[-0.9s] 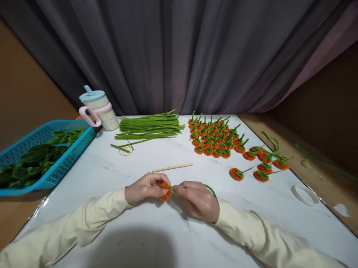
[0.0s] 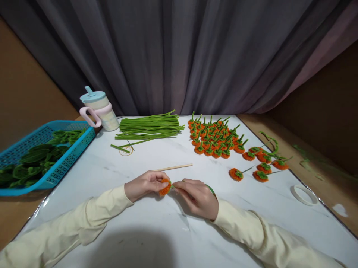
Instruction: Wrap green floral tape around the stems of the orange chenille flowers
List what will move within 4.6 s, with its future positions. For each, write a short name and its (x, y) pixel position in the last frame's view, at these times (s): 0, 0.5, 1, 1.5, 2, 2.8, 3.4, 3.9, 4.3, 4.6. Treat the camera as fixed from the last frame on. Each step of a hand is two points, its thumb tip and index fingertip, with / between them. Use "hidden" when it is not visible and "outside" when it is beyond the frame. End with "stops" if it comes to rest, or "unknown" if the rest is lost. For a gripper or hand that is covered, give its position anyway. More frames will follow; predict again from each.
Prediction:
orange chenille flower with green stem: (166, 188) (173, 189) (171, 193) (170, 196) (170, 193) (168, 187) stops
roll of green floral tape: (209, 192) (209, 192) (209, 193) (208, 192) (208, 192) (201, 210) (203, 208) (205, 207) stops
left hand: (169, 186)/(168, 186) (164, 195)/(169, 198) (163, 202)/(170, 206) (163, 201)/(170, 205) (164, 199)/(169, 200) (171, 190)/(170, 189) (174, 188)/(170, 185) (174, 189)/(170, 185) stops
right hand: (179, 189)/(172, 189) (176, 196)/(172, 190) (179, 199)/(169, 195) (180, 199)/(169, 196) (177, 193)/(171, 193) (172, 189)/(175, 191) (173, 189)/(176, 189) stops

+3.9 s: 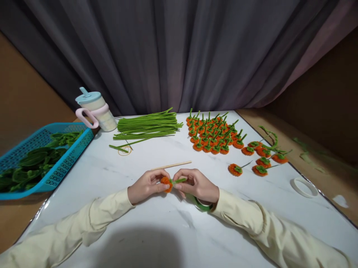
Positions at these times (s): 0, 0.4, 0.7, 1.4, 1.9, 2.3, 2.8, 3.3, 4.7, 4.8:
orange chenille flower with green stem: (168, 184) (168, 184) (167, 184) (167, 187) (166, 184) (172, 185) (172, 194) (170, 184) (166, 186) (166, 184)
roll of green floral tape: (203, 203) (204, 203) (205, 204) (207, 200) (207, 188) (205, 203) (207, 204) (209, 207) (211, 188) (211, 189)
left hand: (172, 186)/(169, 183) (172, 188)/(169, 183) (172, 189)/(169, 183) (172, 190)/(168, 185) (171, 180)/(169, 182) (171, 190)/(175, 184) (173, 193)/(173, 195) (174, 183)/(170, 185) (170, 179)/(168, 187) (171, 175)/(168, 185)
right hand: (173, 185)/(175, 185) (173, 186)/(174, 185) (173, 187)/(174, 186) (175, 187)/(174, 191) (177, 187)/(174, 191) (173, 182)/(178, 187) (176, 192)/(179, 192) (176, 187)/(176, 192) (177, 187)/(172, 193) (176, 186)/(173, 193)

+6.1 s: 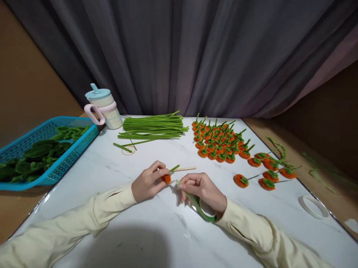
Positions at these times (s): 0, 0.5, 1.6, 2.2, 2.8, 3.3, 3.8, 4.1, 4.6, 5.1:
orange chenille flower with green stem: (168, 177) (169, 188) (169, 192) (173, 190) (168, 191) (169, 191) (167, 186) stops
left hand: (168, 181)/(172, 177) (174, 195)/(177, 184) (173, 180)/(179, 189) (173, 182)/(178, 191) (172, 177)/(178, 182) (164, 196)/(177, 187) (161, 186)/(173, 182) (162, 187)/(174, 185) (160, 188)/(174, 189) (160, 188)/(175, 190)
right hand: (179, 186)/(179, 189) (179, 182)/(175, 184) (178, 185)/(176, 174) (177, 185)/(178, 187) (179, 184)/(175, 184) (180, 180)/(178, 183) (175, 186)/(176, 190) (175, 186)/(177, 190) (176, 186)/(178, 191) (176, 184)/(180, 182)

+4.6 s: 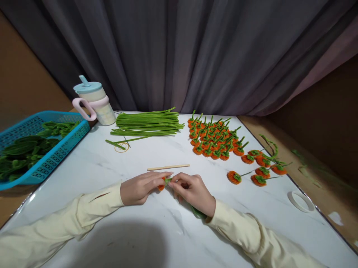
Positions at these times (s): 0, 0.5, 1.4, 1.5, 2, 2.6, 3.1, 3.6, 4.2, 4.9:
orange chenille flower with green stem: (163, 185) (163, 183) (164, 186) (164, 188) (164, 192) (163, 192) (163, 195) (163, 197) (164, 193) (163, 187)
left hand: (154, 185)/(167, 186) (153, 186)/(168, 187) (163, 190)/(166, 189) (162, 191)/(167, 191) (161, 194)/(169, 189) (162, 195)/(169, 190) (161, 198)/(169, 194) (162, 201)/(169, 198) (163, 198)/(169, 193) (167, 196)/(164, 192)
right hand: (170, 183)/(172, 188) (170, 181)/(173, 179) (168, 184)/(171, 191) (168, 184)/(171, 190) (168, 186)/(169, 188) (168, 186)/(169, 185) (167, 187)/(167, 186) (168, 188)/(167, 193) (170, 186)/(169, 190) (168, 191)/(170, 193)

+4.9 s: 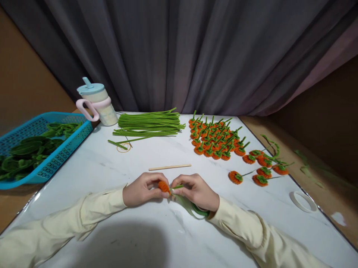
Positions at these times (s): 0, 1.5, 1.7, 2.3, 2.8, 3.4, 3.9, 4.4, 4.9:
orange chenille flower with green stem: (165, 187) (165, 182) (165, 181) (165, 181) (165, 188) (166, 181) (168, 183) (168, 181) (165, 177)
roll of green floral tape: (200, 210) (206, 193) (206, 192) (206, 210) (203, 210) (206, 211) (203, 203) (203, 206) (200, 204)
left hand: (169, 196)/(167, 191) (169, 180)/(164, 186) (170, 180)/(164, 186) (169, 187)/(170, 177) (168, 187)/(167, 191) (168, 167)/(169, 180) (166, 183)/(171, 182) (163, 183)/(175, 180) (164, 186)/(175, 186)
right hand: (170, 190)/(172, 192) (177, 189)/(170, 187) (177, 192)/(168, 186) (173, 184)/(169, 187) (171, 188)/(169, 190) (175, 184)/(170, 186) (174, 182)/(179, 173) (174, 185)/(174, 184) (172, 179)/(169, 178)

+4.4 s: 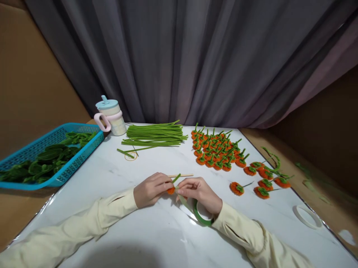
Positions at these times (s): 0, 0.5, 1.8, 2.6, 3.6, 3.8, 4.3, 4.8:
left hand: (166, 190)/(177, 187) (167, 193)/(178, 194) (164, 190)/(180, 187) (163, 191)/(180, 186) (169, 191)/(173, 192) (171, 193)/(172, 190) (171, 193)/(172, 189) (171, 197)/(174, 191)
right hand: (177, 192)/(176, 192) (175, 187)/(173, 186) (174, 188)/(177, 186) (174, 189)/(176, 188) (177, 191)/(179, 183) (176, 191)/(177, 190) (177, 191)/(178, 192) (178, 195)/(180, 195)

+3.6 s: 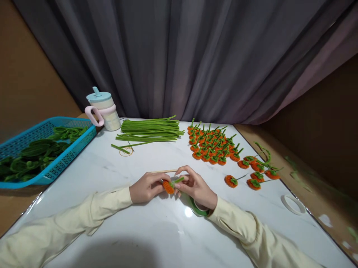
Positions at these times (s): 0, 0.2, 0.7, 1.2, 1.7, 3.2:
right hand: (175, 185)/(177, 177) (175, 185)/(175, 184) (175, 185)/(176, 185) (176, 188)/(178, 189) (178, 189)/(178, 190) (178, 186)/(178, 183)

